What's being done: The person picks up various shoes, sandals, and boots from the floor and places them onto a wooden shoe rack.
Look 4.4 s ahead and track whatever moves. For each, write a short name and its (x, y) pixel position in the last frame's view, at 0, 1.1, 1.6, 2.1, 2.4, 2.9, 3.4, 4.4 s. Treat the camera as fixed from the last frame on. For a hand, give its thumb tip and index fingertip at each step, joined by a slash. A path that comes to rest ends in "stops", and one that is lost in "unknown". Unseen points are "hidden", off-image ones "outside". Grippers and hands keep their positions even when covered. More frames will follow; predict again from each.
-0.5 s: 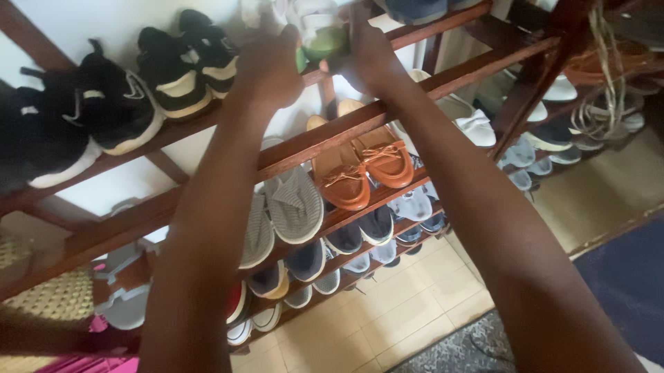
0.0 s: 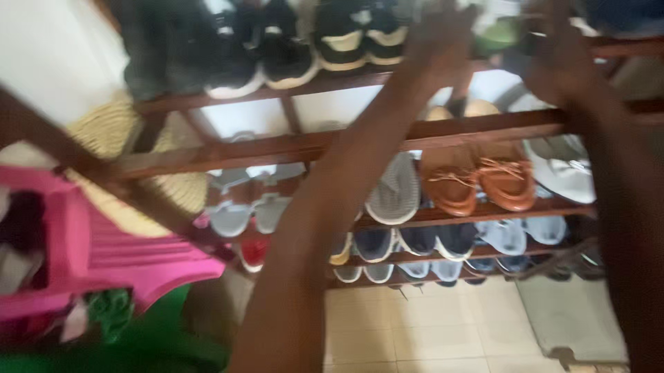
green and white sandals: (498, 29) (512, 20) (532, 27) hidden hidden hidden hidden hidden
left hand: (486, 75)/(474, 12) (494, 59)/(476, 16) (501, 46)/(505, 8) outside outside outside outside outside
right hand: (497, 62)/(533, 8) (513, 62)/(539, 20) (578, 299)/(578, 284) outside outside outside outside outside

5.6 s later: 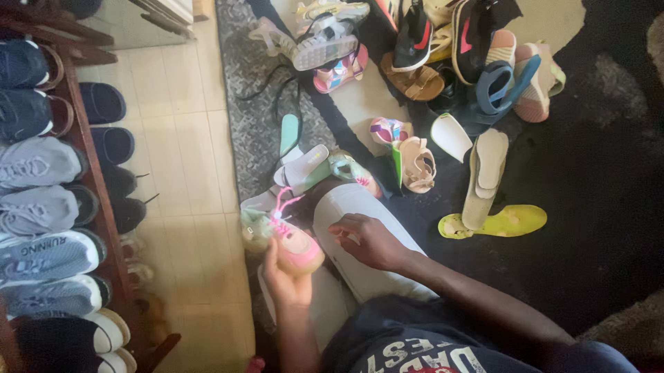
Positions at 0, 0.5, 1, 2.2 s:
pastel sneaker with pink laces: (282, 237) (281, 247) (269, 233) (270, 249)
black, cream and pink sneaker: (386, 12) (386, 12) (382, 2) (312, 160)
left hand: (270, 243)/(278, 225) (275, 250)/(283, 232) (264, 238)/(271, 221) (264, 255)/(271, 238)
right hand: (341, 242)/(332, 231) (351, 195)/(340, 184) (377, 54)/(378, 43) (354, 121)/(355, 91)

